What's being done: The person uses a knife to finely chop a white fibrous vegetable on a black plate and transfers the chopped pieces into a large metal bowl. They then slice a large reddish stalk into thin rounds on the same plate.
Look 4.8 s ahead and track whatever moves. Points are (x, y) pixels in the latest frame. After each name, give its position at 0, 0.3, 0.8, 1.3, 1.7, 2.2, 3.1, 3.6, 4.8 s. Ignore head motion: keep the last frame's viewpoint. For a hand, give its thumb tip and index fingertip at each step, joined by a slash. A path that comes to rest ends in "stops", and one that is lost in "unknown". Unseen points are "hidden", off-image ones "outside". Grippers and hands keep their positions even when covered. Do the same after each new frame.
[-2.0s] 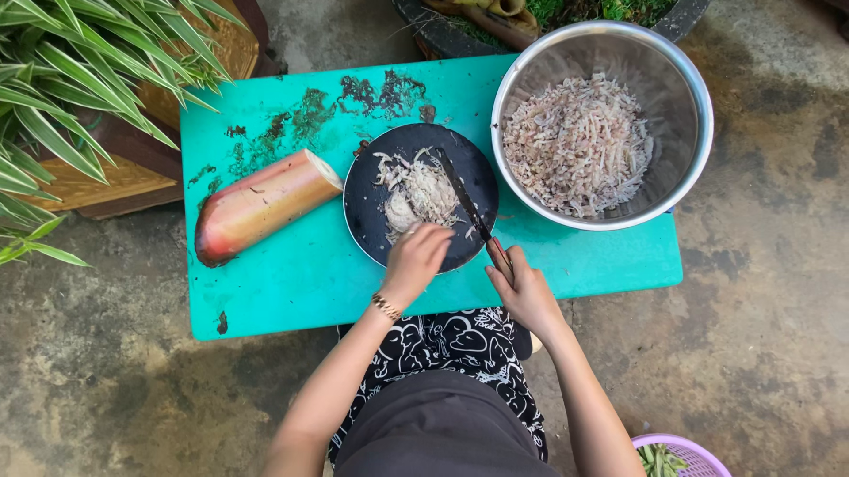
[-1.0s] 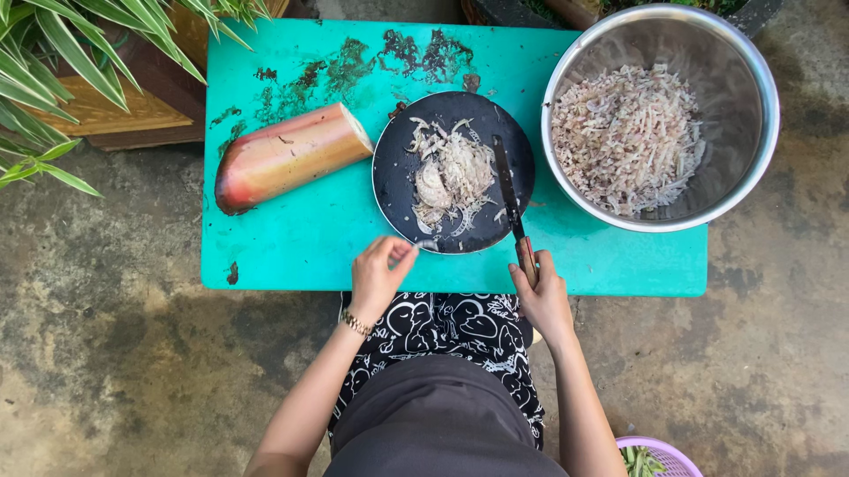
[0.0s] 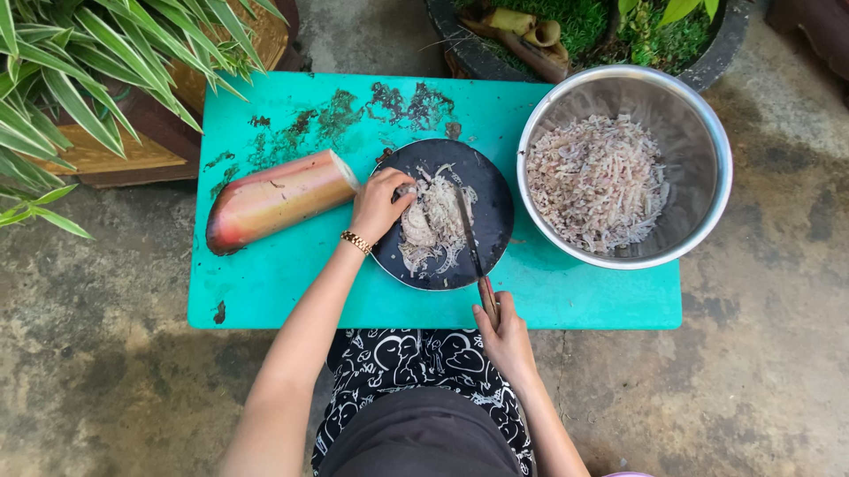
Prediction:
black-bladed knife with wooden handle: (475, 254) (458, 243) (444, 229) (444, 231) (458, 239) (459, 238) (459, 241) (461, 235) (445, 224)
left hand: (413, 195)/(411, 182) (408, 198)/(406, 189) (410, 200)/(410, 197) (401, 190)/(404, 186) (446, 165)/(440, 154) (458, 181)/(460, 173) (478, 185)/(480, 172) (422, 189)/(414, 180) (421, 189)/(422, 187)
right hand: (476, 308)/(491, 304) (468, 294)/(483, 284) (454, 277)/(467, 267) (456, 279)/(469, 267) (470, 288)/(484, 283) (469, 287)/(482, 284) (470, 289)/(483, 285) (473, 287)/(488, 284) (455, 276)/(470, 272)

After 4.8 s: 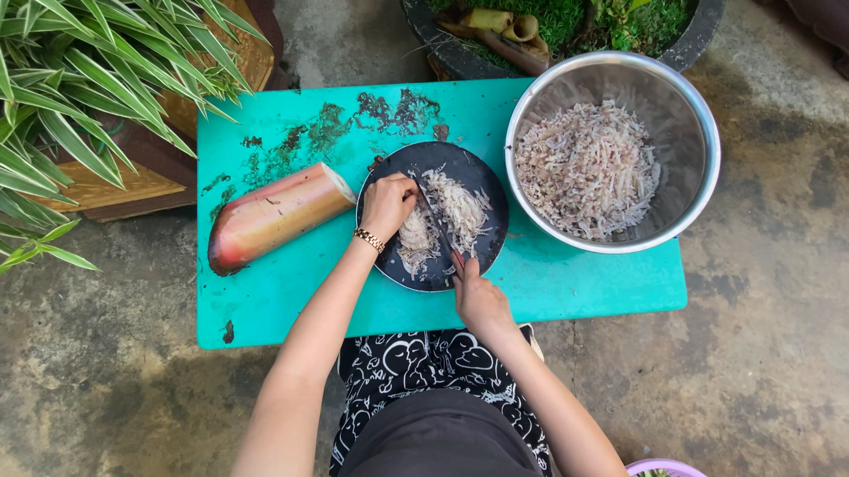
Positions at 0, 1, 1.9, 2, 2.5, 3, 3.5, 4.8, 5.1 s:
black-bladed knife with wooden handle: (440, 229) (449, 239) (438, 258) (435, 256) (436, 253) (443, 240) (430, 250) (447, 249) (451, 245)
left hand: (414, 197)/(414, 195) (415, 233)/(409, 223) (409, 232)/(409, 222) (409, 232)/(409, 222) (410, 232)/(409, 222) (411, 234)/(409, 227) (410, 233)/(410, 226) (419, 256)/(414, 231) (413, 256)/(419, 219)
right hand: (456, 280)/(471, 275) (463, 290)/(479, 284) (461, 312)/(477, 307) (456, 312)/(470, 307) (458, 304)/(472, 297) (458, 285)/(466, 270) (446, 300)/(460, 294) (462, 294)/(477, 289) (463, 292)/(479, 288)

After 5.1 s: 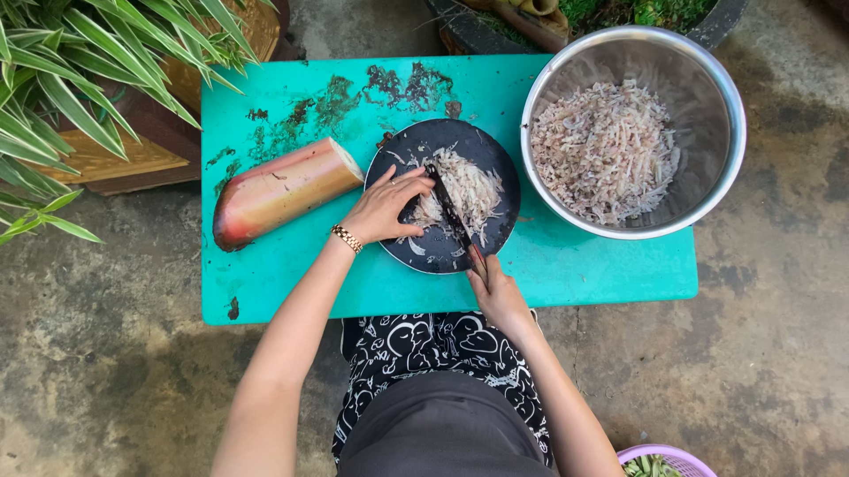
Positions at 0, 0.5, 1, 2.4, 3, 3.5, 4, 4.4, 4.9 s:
black-bladed knife with wooden handle: (458, 225) (462, 230) (454, 245) (450, 236) (445, 242) (448, 240) (447, 236) (435, 240) (435, 251)
left hand: (419, 236)/(426, 198) (417, 216)/(416, 208) (415, 226)/(419, 220) (417, 224)/(415, 219) (416, 220)/(415, 217) (416, 221)/(415, 220) (410, 222)/(412, 220) stops
right hand: (468, 273)/(484, 270) (471, 275)/(486, 270) (470, 301)/(486, 299) (467, 289)/(478, 274) (466, 298)/(480, 291) (467, 295)/(484, 288) (464, 287)/(479, 282) (452, 292)/(467, 286) (454, 302)/(468, 298)

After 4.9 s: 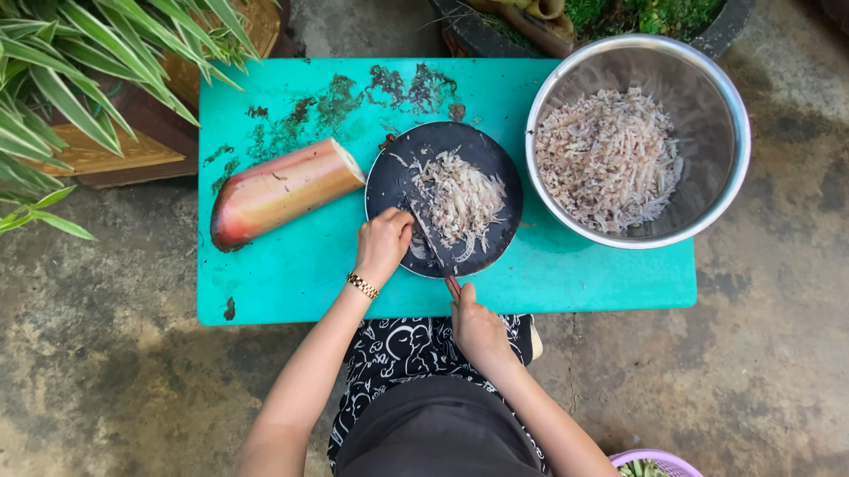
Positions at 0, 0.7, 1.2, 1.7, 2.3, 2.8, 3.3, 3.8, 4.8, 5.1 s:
black-bladed knife with wooden handle: (435, 252) (429, 241) (438, 249) (430, 239) (437, 252) (426, 252) (425, 245) (439, 240) (480, 230) (455, 246)
left hand: (409, 223)/(410, 221) (416, 250)/(403, 238) (403, 231)/(400, 224) (403, 230)/(404, 227) (403, 232)/(404, 229) (402, 232)/(404, 229) (383, 230)/(382, 224) (394, 212)/(403, 199) (421, 250)/(433, 246) (412, 233)/(404, 223)
right hand: (452, 304)/(467, 301) (452, 297)/(464, 287) (455, 301)/(471, 298) (448, 289)/(462, 283) (454, 303)/(469, 298) (444, 298)/(458, 293) (445, 294)/(457, 286) (460, 283)/(470, 274) (493, 278)/(499, 277) (471, 297)/(486, 292)

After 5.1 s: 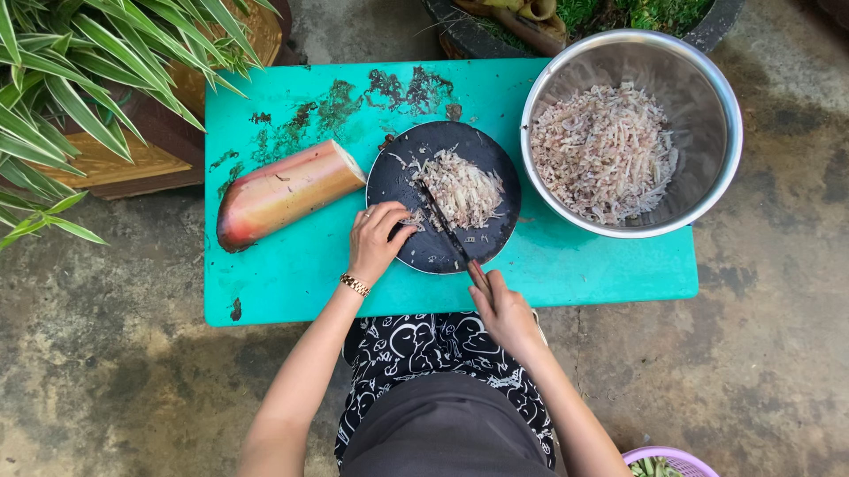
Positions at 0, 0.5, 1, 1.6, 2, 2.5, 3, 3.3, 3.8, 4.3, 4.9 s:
black-bladed knife with wooden handle: (456, 241) (435, 235) (442, 241) (431, 241) (428, 238) (432, 236) (424, 243) (445, 246) (472, 251) (442, 242) (426, 247)
left hand: (413, 229)/(406, 220) (410, 225)/(407, 223) (408, 228)/(407, 223) (409, 226)/(408, 223) (408, 225)/(408, 222) (400, 226)/(402, 221) (384, 217)/(384, 214) (383, 190)/(383, 184) (424, 178)/(423, 174) (399, 215)/(401, 207) (398, 220)/(399, 217)
right hand: (473, 290)/(487, 285) (454, 290)/(461, 275) (466, 294)/(479, 287) (450, 289)/(462, 283) (446, 289)/(459, 279) (450, 286)/(463, 279) (450, 297)/(459, 285) (460, 292)/(467, 274) (481, 305)/(494, 300) (461, 297)/(477, 294) (447, 296)/(462, 290)

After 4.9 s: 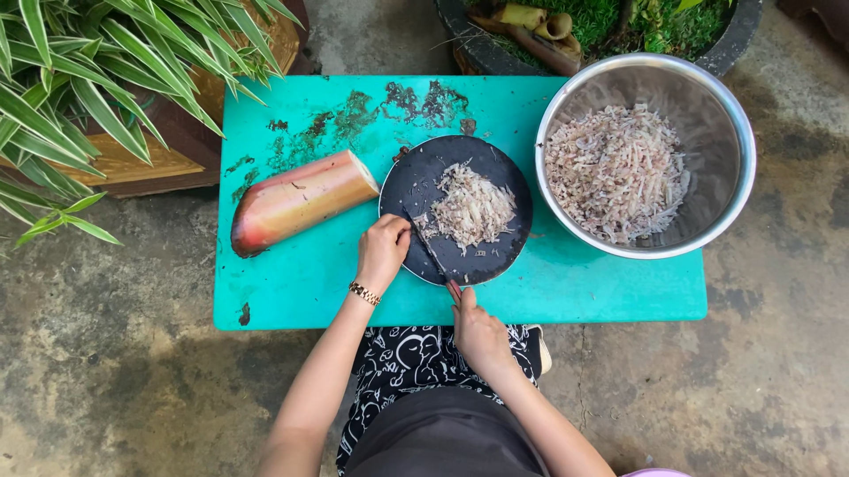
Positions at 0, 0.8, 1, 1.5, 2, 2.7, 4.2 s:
black-bladed knife with wooden handle: (434, 258) (529, 252) (523, 256) (474, 240) (466, 246) (485, 243) (498, 259)
small pile of white shredded vegetable: (471, 208) (471, 211) (466, 211) (462, 218) (451, 229) stops
left hand: (408, 230)/(408, 228) (461, 177)/(458, 165) (470, 178)/(468, 168) (435, 207)/(433, 196) (413, 209)/(416, 198) (416, 201)/(425, 182) (449, 312)/(457, 312)
right hand: (454, 307)/(468, 302) (525, 299)/(540, 300) (519, 297)/(535, 297) (487, 289)/(503, 285) (477, 304)/(488, 289) (497, 296)/(508, 291) (504, 318)/(513, 311)

